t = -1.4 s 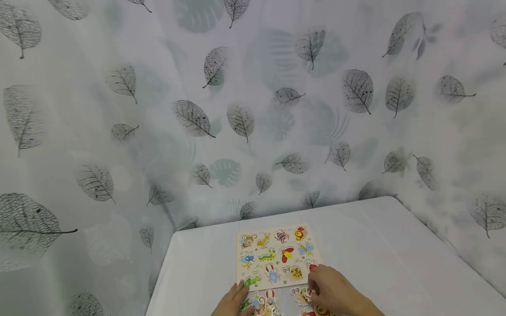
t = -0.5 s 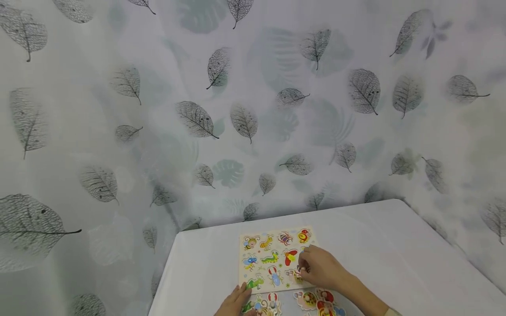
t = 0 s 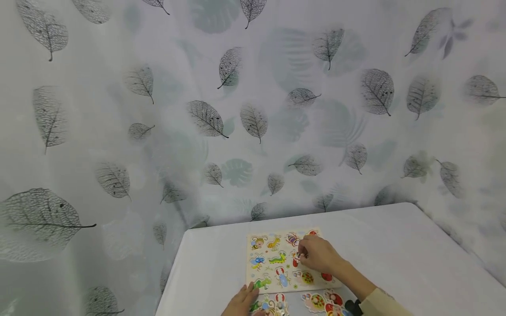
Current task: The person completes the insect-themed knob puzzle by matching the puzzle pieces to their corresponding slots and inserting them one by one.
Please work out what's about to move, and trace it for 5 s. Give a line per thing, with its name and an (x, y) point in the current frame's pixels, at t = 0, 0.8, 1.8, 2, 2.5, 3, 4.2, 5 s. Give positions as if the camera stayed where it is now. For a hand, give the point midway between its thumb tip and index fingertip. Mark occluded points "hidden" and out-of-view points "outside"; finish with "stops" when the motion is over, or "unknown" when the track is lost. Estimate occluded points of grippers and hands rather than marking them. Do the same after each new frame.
spider puzzle piece: (299, 258) (291, 242) stops
right hand: (304, 257) (294, 242) (293, 239) (293, 239) (294, 239) (293, 239) (292, 240) (292, 243)

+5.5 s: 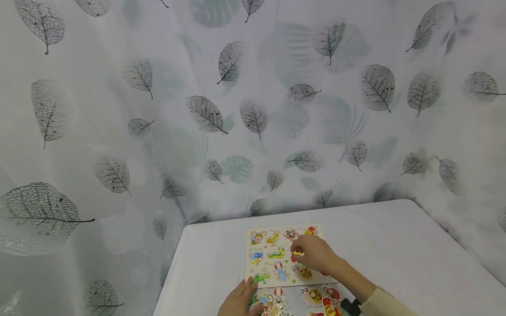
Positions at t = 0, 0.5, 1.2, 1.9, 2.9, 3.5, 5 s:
yellow spotted bug puzzle piece: (312, 296) (312, 296) (312, 296) (306, 297) (303, 291) (300, 275) (299, 273)
right hand: (295, 256) (304, 281) (312, 299) (311, 300) (309, 293) (306, 277) (303, 275)

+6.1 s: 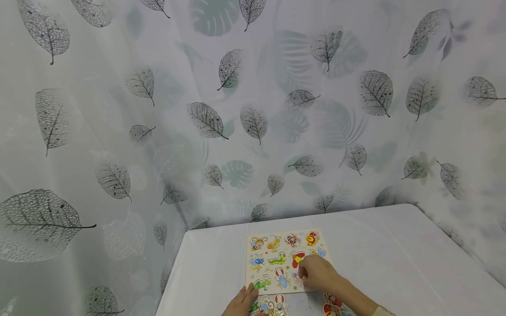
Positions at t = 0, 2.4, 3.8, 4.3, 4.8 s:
red and yellow bug puzzle piece: (331, 310) (329, 310) (326, 285) (323, 273) (319, 264)
right hand: (304, 280) outside (328, 284) (324, 273) (322, 263)

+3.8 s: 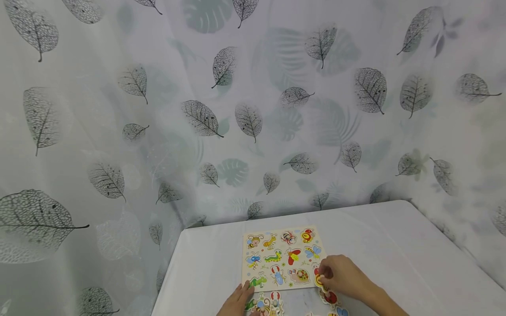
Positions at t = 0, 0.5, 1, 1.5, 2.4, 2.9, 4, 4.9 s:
red and yellow bug puzzle piece: (321, 282) (318, 270) (314, 260) (311, 250) (306, 237) stops
right hand: (323, 280) (319, 269) (317, 260) (314, 249) (309, 236) (310, 236) (310, 235) (319, 263)

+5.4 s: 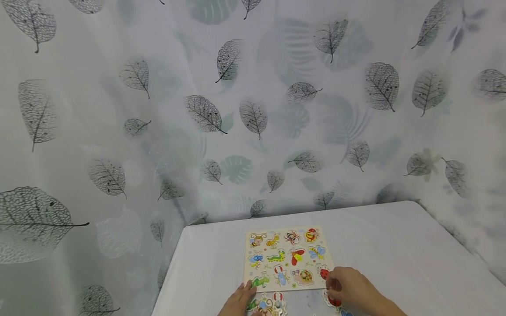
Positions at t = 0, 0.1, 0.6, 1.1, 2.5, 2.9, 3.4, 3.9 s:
red ladybug puzzle piece: (333, 299) (333, 299) (331, 298) (330, 296) (324, 274) stops
right hand: (330, 293) (330, 295) (331, 301) (331, 297) (323, 272) stops

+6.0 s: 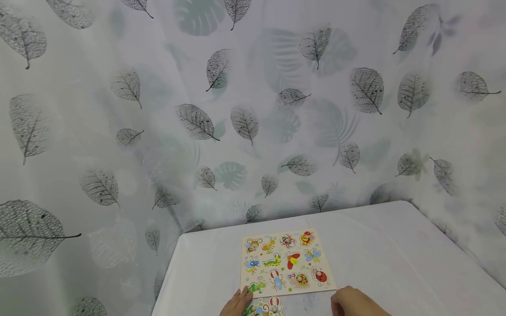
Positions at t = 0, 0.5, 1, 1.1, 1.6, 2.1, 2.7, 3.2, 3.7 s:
blue-winged insect puzzle piece: hidden hidden (332, 315) (332, 313) (327, 296) (320, 280) (313, 263) (310, 257) (309, 256)

